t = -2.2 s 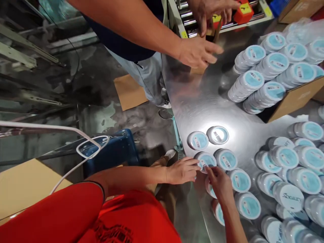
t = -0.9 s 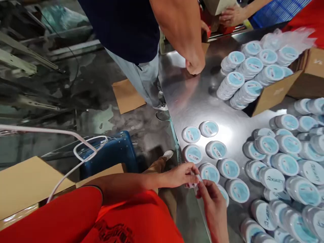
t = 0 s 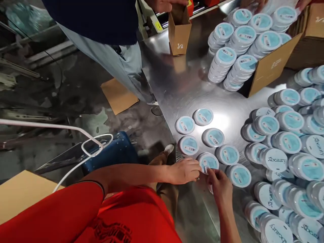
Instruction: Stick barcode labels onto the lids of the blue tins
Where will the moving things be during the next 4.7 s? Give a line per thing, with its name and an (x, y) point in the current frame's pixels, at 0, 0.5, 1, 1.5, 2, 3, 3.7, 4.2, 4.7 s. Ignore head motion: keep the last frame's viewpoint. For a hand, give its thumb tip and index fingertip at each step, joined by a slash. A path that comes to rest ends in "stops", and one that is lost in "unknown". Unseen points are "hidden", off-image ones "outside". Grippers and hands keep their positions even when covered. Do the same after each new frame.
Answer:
barcode label strip: (196, 177) (201, 179) (207, 181) (218, 179) (220, 181) (225, 187) (230, 200) hidden hidden
left hand: (198, 180)/(194, 177) (198, 174)/(196, 174) (218, 186)/(204, 179) (224, 180)/(218, 175) (220, 164)/(217, 164) (237, 186)/(229, 184) (229, 208)/(223, 198) (231, 188)/(230, 186) unknown
right hand: (209, 168)/(209, 176) (208, 165)/(208, 172) (219, 182)/(213, 182) (233, 177)/(227, 180) (231, 156)/(229, 163) (242, 192)/(235, 194) (248, 203)/(241, 204) (244, 179)/(242, 182) (252, 185)/(260, 188)

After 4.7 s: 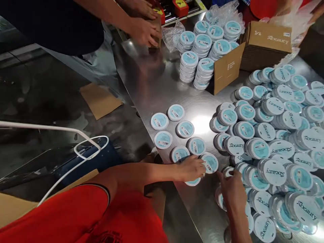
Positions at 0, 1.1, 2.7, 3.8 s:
blue-lidded round tin: (159, 122) (159, 122) hidden (178, 114)
blue-lidded round tin: (185, 129) (185, 129) (185, 130) (201, 146)
blue-lidded round tin: (192, 178) (192, 178) (192, 178) (191, 172)
right hand: (216, 170)/(224, 173) (193, 181)/(192, 187) (181, 132)/(194, 122) (183, 175)/(198, 167)

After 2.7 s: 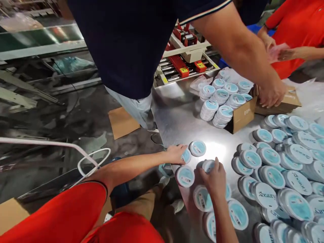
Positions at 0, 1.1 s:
blue-lidded round tin: (209, 167) (227, 188)
right hand: (205, 169)/(217, 160) (209, 224)/(226, 216)

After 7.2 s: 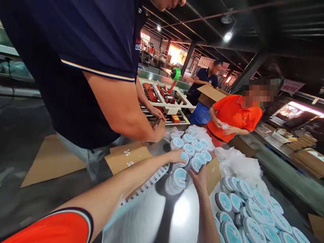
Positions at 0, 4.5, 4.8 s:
left hand: (186, 161)/(185, 150) outside outside
right hand: (191, 168)/(203, 162) outside outside

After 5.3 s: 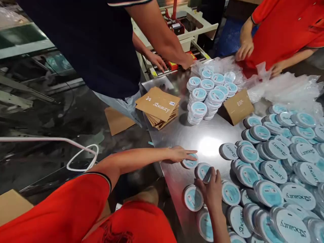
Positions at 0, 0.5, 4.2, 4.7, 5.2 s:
blue-lidded round tin: hidden hidden (207, 230) (202, 208) (205, 195)
blue-lidded round tin: hidden hidden outside outside (216, 238)
left hand: (181, 161)/(196, 161) (194, 183)/(207, 171) outside/(216, 239) (200, 229)/(210, 211) (216, 233)/(224, 212)
right hand: (199, 176)/(211, 167) (210, 183)/(219, 172) outside unknown

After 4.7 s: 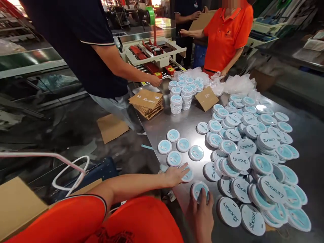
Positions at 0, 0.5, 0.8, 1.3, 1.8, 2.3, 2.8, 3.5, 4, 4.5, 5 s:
blue-lidded round tin: (186, 173) (188, 163) stops
blue-lidded round tin: (204, 189) (195, 185) (195, 188) (195, 188) (195, 188) (195, 188) (195, 188) (196, 187) (191, 181) stops
blue-lidded round tin: hidden hidden (221, 173) (216, 181) (206, 172) (211, 174) (210, 171) stops
blue-lidded round tin: (229, 212) (229, 212) (229, 212) (229, 212) (229, 212) (231, 211) (216, 202) (215, 194) (206, 200) (207, 201) (204, 199)
blue-lidded round tin: (253, 220) (253, 220) (253, 220) (253, 220) (253, 220) (253, 220) (253, 220) (253, 220) (253, 220) (232, 204) (217, 192)
left hand: (183, 182)/(190, 169) (193, 179)/(199, 166) (208, 168)/(212, 156) (209, 174)/(213, 167) (206, 179)/(207, 166) (209, 182)/(213, 167) (202, 189)/(207, 178) (196, 200)/(204, 188) (189, 196)/(203, 192) (189, 203)/(207, 207) (193, 205)/(206, 204)

